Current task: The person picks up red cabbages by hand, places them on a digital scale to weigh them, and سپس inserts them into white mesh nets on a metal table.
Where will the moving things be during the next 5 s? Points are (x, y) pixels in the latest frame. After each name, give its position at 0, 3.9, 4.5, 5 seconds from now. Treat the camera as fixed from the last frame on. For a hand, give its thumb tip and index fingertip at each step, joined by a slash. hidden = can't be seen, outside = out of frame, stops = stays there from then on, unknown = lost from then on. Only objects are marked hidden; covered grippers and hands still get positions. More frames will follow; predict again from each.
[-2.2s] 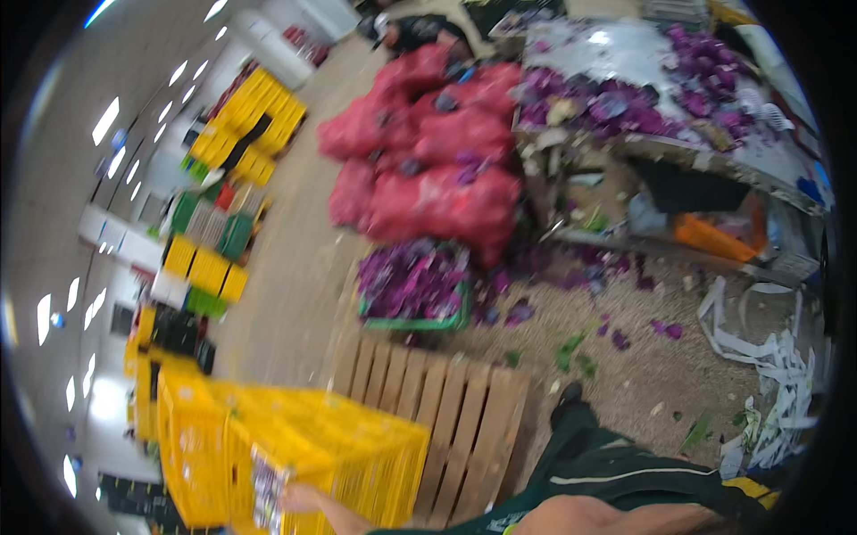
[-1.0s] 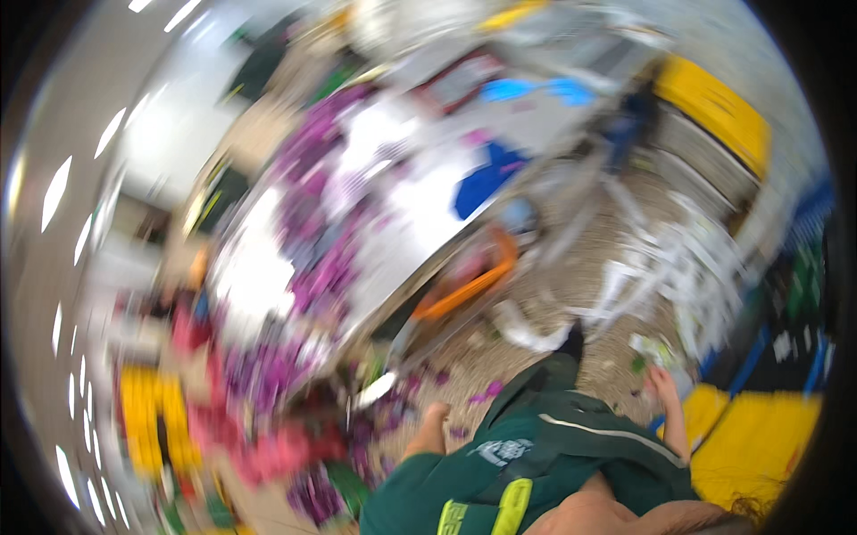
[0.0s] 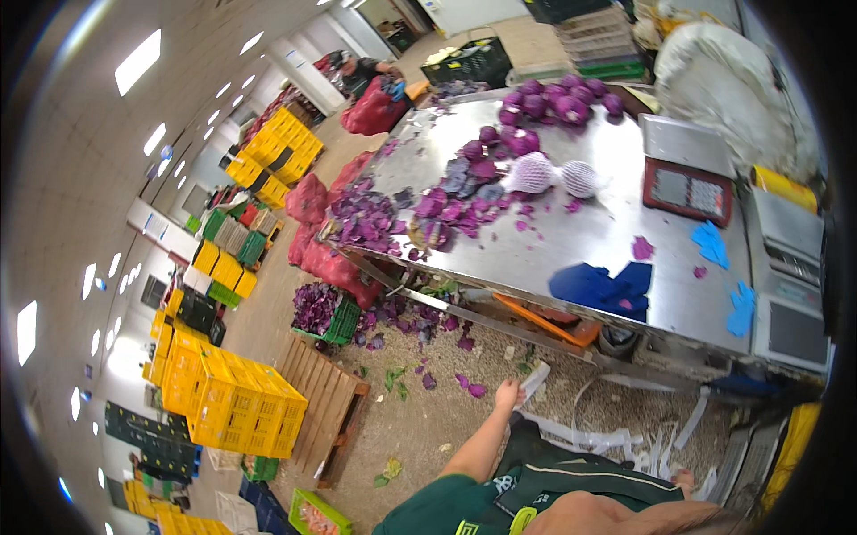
large red cabbage in white foam net: (532, 173) (532, 173) (535, 185) (637, 211)
small red cabbage in white foam net: (578, 178) (578, 178) (572, 186) (632, 225)
left hand: (514, 385)/(516, 390) (431, 267)/(440, 272) (535, 187)/(537, 167) (586, 235)/(594, 221)

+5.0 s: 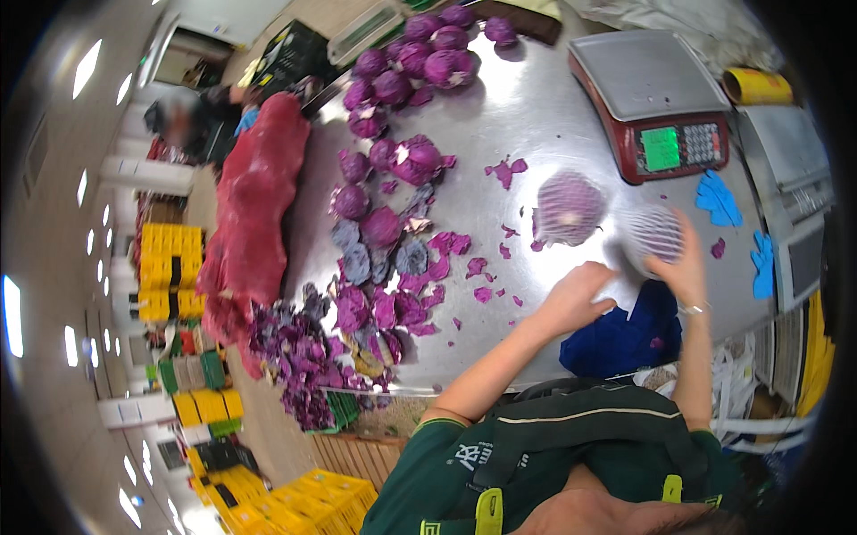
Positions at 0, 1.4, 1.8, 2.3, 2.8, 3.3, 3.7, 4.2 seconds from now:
small red cabbage in white foam net: (653, 237) (731, 204) stops
small red cabbage: (354, 166) (351, 158) (499, 135) (632, 57) (629, 56) (620, 66) stops
small red cabbage: (384, 152) (373, 156) (579, 92) (661, 64) (663, 72) stops
white foam mesh net: hidden hidden hidden hidden hidden hidden (636, 86) (626, 298)
left hand: (606, 294)/(608, 263) (361, 165)/(350, 150) (478, 129)/(483, 116) (637, 48)/(613, 47) (627, 42)/(605, 34) (623, 51)/(599, 42) (655, 107)/(632, 92) (621, 290)/(608, 277)
right hand: (652, 258)/(674, 210) (381, 171)/(364, 141) (581, 121)/(572, 61) (667, 87)/(656, 40) (653, 8)/(649, 1) outside (675, 172)/(656, 155) (629, 252)/(605, 245)

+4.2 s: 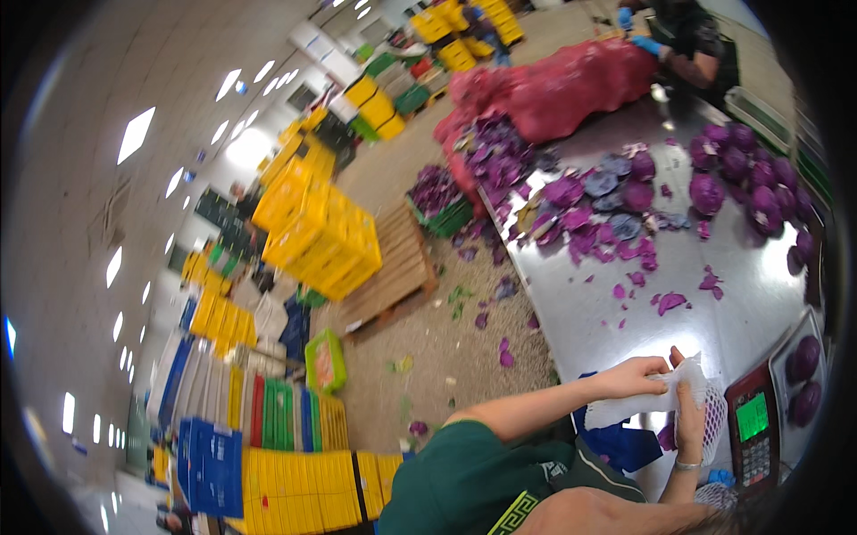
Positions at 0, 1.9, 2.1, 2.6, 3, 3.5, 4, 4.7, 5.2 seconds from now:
white foam mesh net: (649, 397) (661, 532) outside (669, 518) stops
large red cabbage: (706, 193) (706, 193) (706, 193) (695, 189) (724, 214) (808, 390) hidden hidden hidden
white foam mesh net: hidden hidden hidden hidden hidden hidden (772, 380) (693, 456) (696, 444)
left hand: (658, 386)/(663, 374) (679, 468)/(670, 475) (707, 410)/(704, 414) (697, 194)/(692, 168) (714, 190)/(724, 210) unknown
right hand: (687, 382)/(687, 361) (703, 526)/(688, 484) outside/(671, 524) (715, 496)/(723, 495) unknown

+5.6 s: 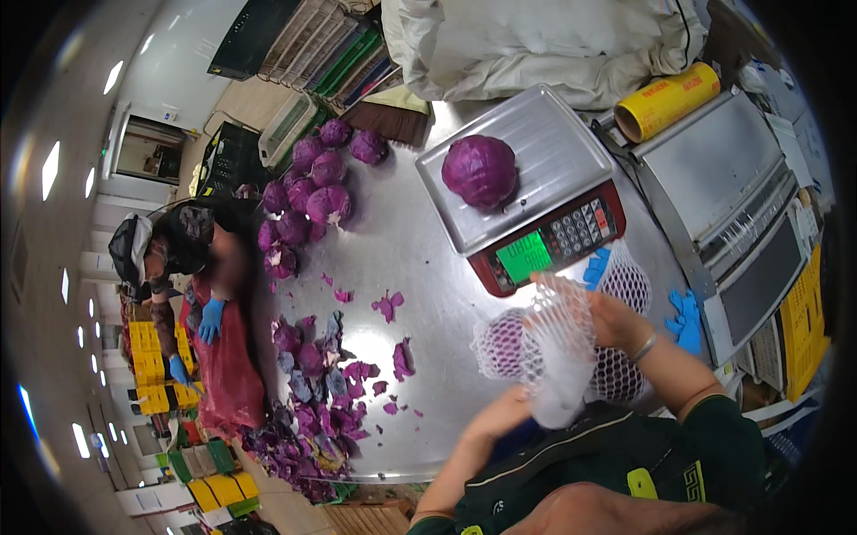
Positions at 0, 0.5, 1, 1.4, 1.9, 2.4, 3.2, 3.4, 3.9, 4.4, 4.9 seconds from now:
large red cabbage: (479, 171) (497, 197) (685, 331) (696, 325) hidden hidden (670, 331) stops
white foam mesh net: (558, 348) (504, 205) (680, 334) (688, 330) hidden hidden (670, 329) stops
small red cabbage: (287, 338) (287, 338) (287, 338) (287, 338) (291, 322) (349, 291) (470, 193) (475, 183) stops
small red cabbage: (370, 147) (370, 147) (370, 147) (370, 147) (370, 147) (378, 149) (529, 185) stops
white foam mesh net: hidden hidden hidden hidden hidden hidden hidden hidden (478, 227) (539, 395) (532, 393)
left hand: (533, 390)/(544, 368) (456, 220)/(477, 234) (527, 317)/(519, 314) (316, 347)/(308, 344) (293, 326)/(282, 318) (315, 295)/(352, 278) (472, 208)/(446, 157) (414, 221)/(401, 205) (471, 252)/(461, 236) (529, 361)/(532, 342) (621, 433)/(629, 407)
right hand: (576, 291)/(541, 288) (541, 159)/(527, 168) (708, 315)/(692, 308) (727, 300)/(723, 292) (402, 213)/(382, 191) (387, 157)/(362, 135) (515, 134)/(500, 99) (496, 22)/(492, 30) (525, 328)/(531, 310) (567, 394)/(561, 360) (575, 456)/(576, 424)

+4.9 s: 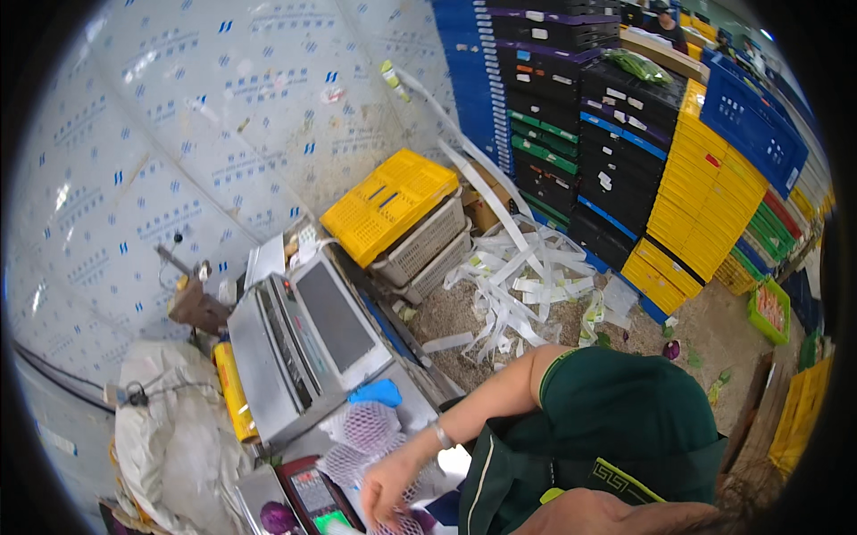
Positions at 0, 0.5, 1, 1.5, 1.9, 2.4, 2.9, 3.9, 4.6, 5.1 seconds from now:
small red cabbage: (277, 516) (277, 516) (277, 516) (277, 516) (277, 516) (279, 504) (391, 448) (427, 523) outside (454, 498)
white foam mesh net: outside outside (296, 521) (303, 529) (316, 507) (281, 502) (395, 450) (428, 519) outside (473, 492)
left hand: (365, 494)/(353, 488) outside outside outside outside/(326, 533) (279, 530)/(286, 523) (346, 516)/(347, 507) outside outside (516, 534)/(510, 527)
right hand: (386, 526)/(369, 524) (347, 518)/(343, 531) (271, 478)/(281, 477) (271, 489)/(285, 492) (272, 480)/(276, 482) (255, 488)/(267, 494) (414, 442)/(416, 446) (417, 518)/(415, 522) outside (408, 482)/(439, 498)

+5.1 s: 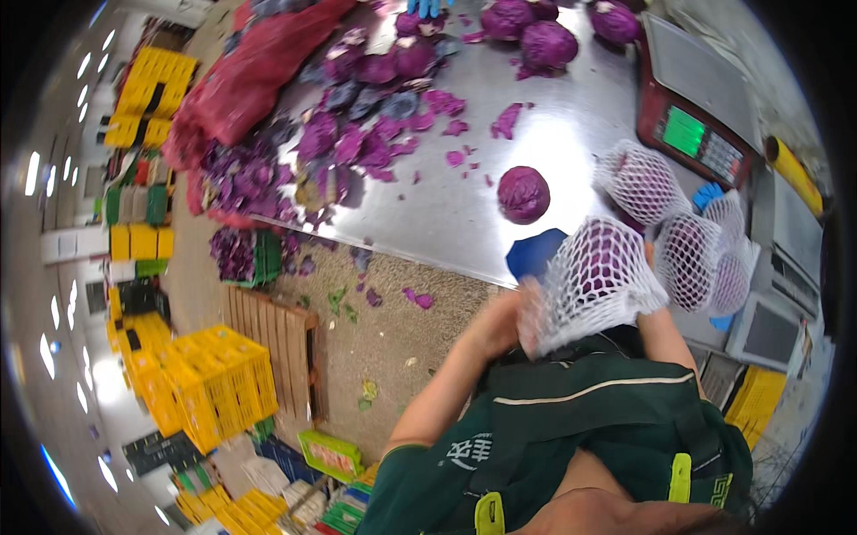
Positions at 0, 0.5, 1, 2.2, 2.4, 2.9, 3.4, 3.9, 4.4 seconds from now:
small red cabbage: (524, 194) (524, 194) (562, 170) (529, 189) (526, 205) (544, 188) (526, 195) stops
small red cabbage: (603, 261) (591, 222) (582, 212) (559, 224) (584, 256) (550, 238) (537, 237) stops
white foam mesh net: (593, 281) (559, 220) (560, 203) (539, 211) (549, 233) (546, 213) (531, 213) stops
round red cabbage: (415, 56) (415, 56) (415, 56) (415, 56) (415, 56) (415, 56) (375, 31) (697, 62) (730, 77)
left hand: (517, 283)/(532, 286) (500, 163)/(497, 166) (533, 145)/(527, 144) (491, 150)/(495, 173) (504, 165)/(510, 189) (469, 150)/(468, 152) (380, 40)/(357, 27) (658, 26)/(649, 44) (696, 55)/(691, 47)
right hand: (648, 235)/(600, 233) (600, 230)/(593, 186) (598, 204)/(584, 168) (572, 213)/(559, 175) (596, 230)/(565, 216) (573, 209)/(560, 191) (591, 212)/(575, 181) (756, 95)/(766, 104) (775, 123)/(772, 130)

